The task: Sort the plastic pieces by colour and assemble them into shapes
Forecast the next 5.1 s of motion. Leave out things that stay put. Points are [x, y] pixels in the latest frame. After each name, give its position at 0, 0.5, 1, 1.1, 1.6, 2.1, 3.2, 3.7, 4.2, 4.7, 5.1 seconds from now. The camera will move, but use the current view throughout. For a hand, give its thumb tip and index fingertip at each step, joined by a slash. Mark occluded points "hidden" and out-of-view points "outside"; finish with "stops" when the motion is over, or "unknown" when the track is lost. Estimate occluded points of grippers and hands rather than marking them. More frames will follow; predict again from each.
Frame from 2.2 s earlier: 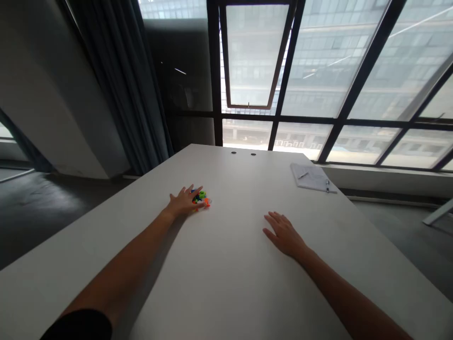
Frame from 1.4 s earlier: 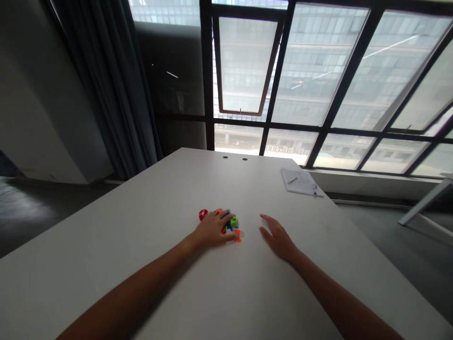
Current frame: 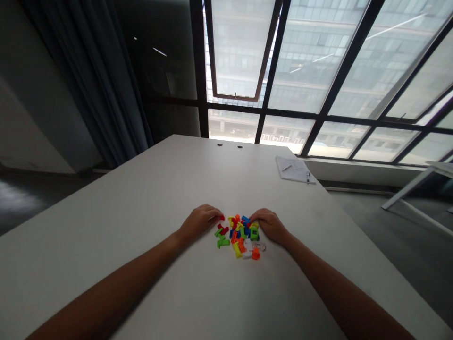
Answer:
red arched plastic piece: [222, 217] [222, 218] [225, 218] [225, 218] [221, 214] [225, 192] [228, 181] stops
small blue plastic piece: [246, 219] [246, 219] [245, 218] [248, 217] [251, 216] [252, 215] [247, 215] [245, 216] [257, 198] [271, 182] [270, 181]
left hand: [221, 217]/[224, 218] [223, 221]/[223, 212] [221, 221]/[225, 204] [226, 222]/[226, 205] [221, 215]/[224, 205] [225, 195]/[227, 188] [238, 220]/[242, 208] [242, 217]/[242, 215] [239, 212]/[242, 208] [239, 213]/[241, 214] [238, 215]/[241, 215]
right hand: [260, 221]/[250, 224] [259, 222]/[250, 221] [260, 221]/[247, 220] [261, 219]/[249, 219] [255, 218]/[250, 216] [255, 218]/[251, 214] [252, 218]/[248, 214] [249, 219]/[247, 216] [263, 202]/[261, 201] [271, 184]/[272, 182] [266, 199]/[265, 197]

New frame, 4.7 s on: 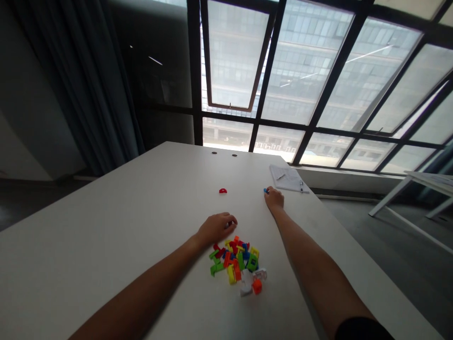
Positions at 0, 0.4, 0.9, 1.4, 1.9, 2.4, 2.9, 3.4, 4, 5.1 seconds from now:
small orange plastic piece: [236, 240] [236, 240] [236, 240] [246, 243] [240, 238] [245, 224] [244, 191] [247, 188] stops
red curved plastic piece: hidden hidden hidden hidden hidden hidden hidden [226, 232] [235, 222] [226, 218]
left hand: [235, 225]/[236, 225] [233, 227]/[236, 227] [238, 239]/[240, 234] [234, 232]/[237, 232] [236, 234]/[237, 231] [232, 224]/[235, 219] [231, 226]/[234, 223] [234, 232]/[236, 231] [231, 221]/[232, 220] [227, 219]/[224, 216]
right hand: [266, 193]/[267, 191] [262, 209]/[261, 207] [252, 227]/[247, 227] [248, 234]/[242, 228] [243, 229]/[239, 229] [248, 224]/[246, 224] [246, 198]/[246, 189] [248, 214]/[246, 208] [250, 222]/[245, 218] [250, 229]/[238, 219]

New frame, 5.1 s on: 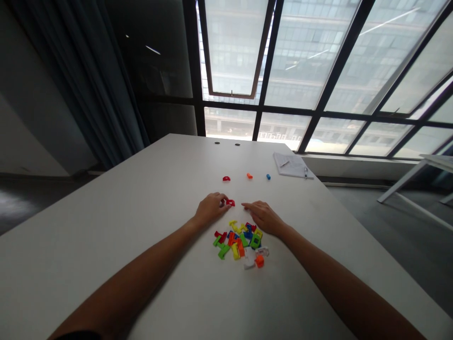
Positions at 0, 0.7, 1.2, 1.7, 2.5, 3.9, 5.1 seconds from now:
red curved plastic piece: [229, 202] [227, 179] [225, 177] stops
short red plastic piece: [251, 227] [251, 227] [251, 227] [251, 227] [241, 211] [223, 177] [222, 178]
blue curved plastic piece: hidden hidden [250, 231] [250, 231] [250, 231] [250, 231] [240, 208]
left hand: [230, 204]/[227, 202] [229, 182]/[230, 177] [227, 178]/[227, 176] [229, 201]/[233, 200] [239, 212]/[240, 211] [225, 180]/[224, 173] [239, 212]/[241, 205]
right hand: [253, 213]/[241, 203] [251, 214]/[242, 208] [251, 214]/[242, 209] [256, 213]/[250, 219] [250, 211]/[244, 207] stops

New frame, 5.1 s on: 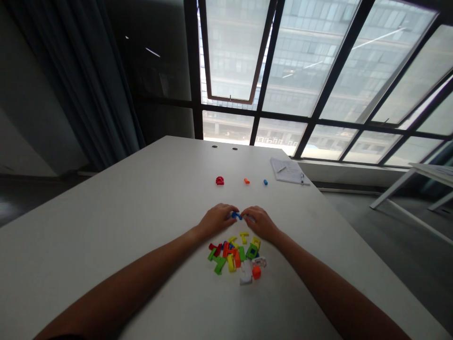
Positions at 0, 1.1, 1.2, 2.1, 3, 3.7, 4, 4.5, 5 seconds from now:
blue curved plastic piece: [236, 215] [274, 188] [272, 183] [265, 180] stops
yellow T-shaped plastic piece: [244, 237] [244, 237] [244, 237] [244, 237] [244, 237] [242, 215] [240, 213] [242, 204] [245, 197]
right hand: [246, 218]/[241, 217] [276, 194]/[275, 189] [273, 190]/[273, 186] [266, 188]/[263, 179] [258, 196]/[253, 192] [246, 210]/[242, 207] [245, 217]/[243, 216] [249, 202]/[245, 198] [249, 198]/[248, 197]

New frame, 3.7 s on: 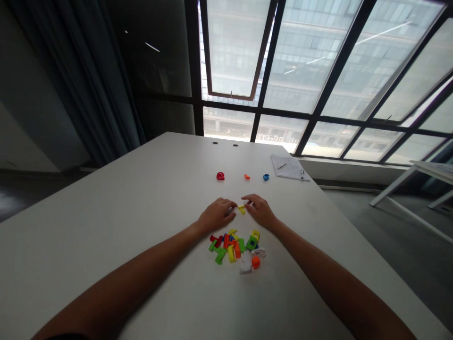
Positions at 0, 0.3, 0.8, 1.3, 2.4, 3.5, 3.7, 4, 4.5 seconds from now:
yellow T-shaped plastic piece: [242, 210] [241, 207] [243, 199] [246, 192] [245, 188] stops
small yellow plastic piece: [233, 232] [233, 232] [233, 232] [233, 232] [240, 216] [252, 197] [252, 190] [250, 189] [249, 191]
right hand: [246, 204]/[242, 202] [245, 212]/[243, 211] [249, 197]/[245, 194] [249, 194]/[248, 192] [246, 220]/[244, 217] [251, 197]/[250, 192] [253, 192]/[253, 184] [249, 190]/[248, 182] [249, 193]/[247, 190]

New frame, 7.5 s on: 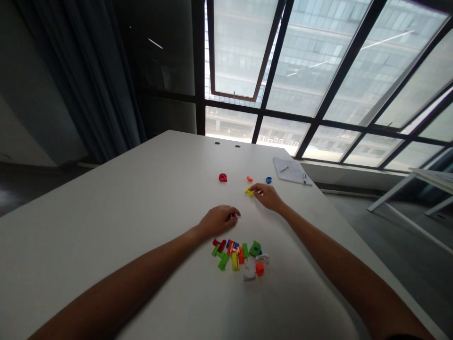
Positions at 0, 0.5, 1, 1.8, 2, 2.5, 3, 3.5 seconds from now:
orange T-shaped plastic piece: [231, 247] [231, 247] [238, 222] [248, 213] [248, 213] [262, 181] [252, 178] [249, 177]
left hand: [235, 218]/[240, 217] [233, 239]/[232, 237] [238, 229]/[240, 221] [229, 217]/[233, 215] stops
right hand: [256, 192]/[249, 191] [238, 255]/[236, 247] [243, 223]/[241, 225] [253, 215]/[251, 211] [253, 216]/[250, 214] [264, 184]/[263, 183] [256, 180]/[253, 178] [250, 179]/[250, 174]

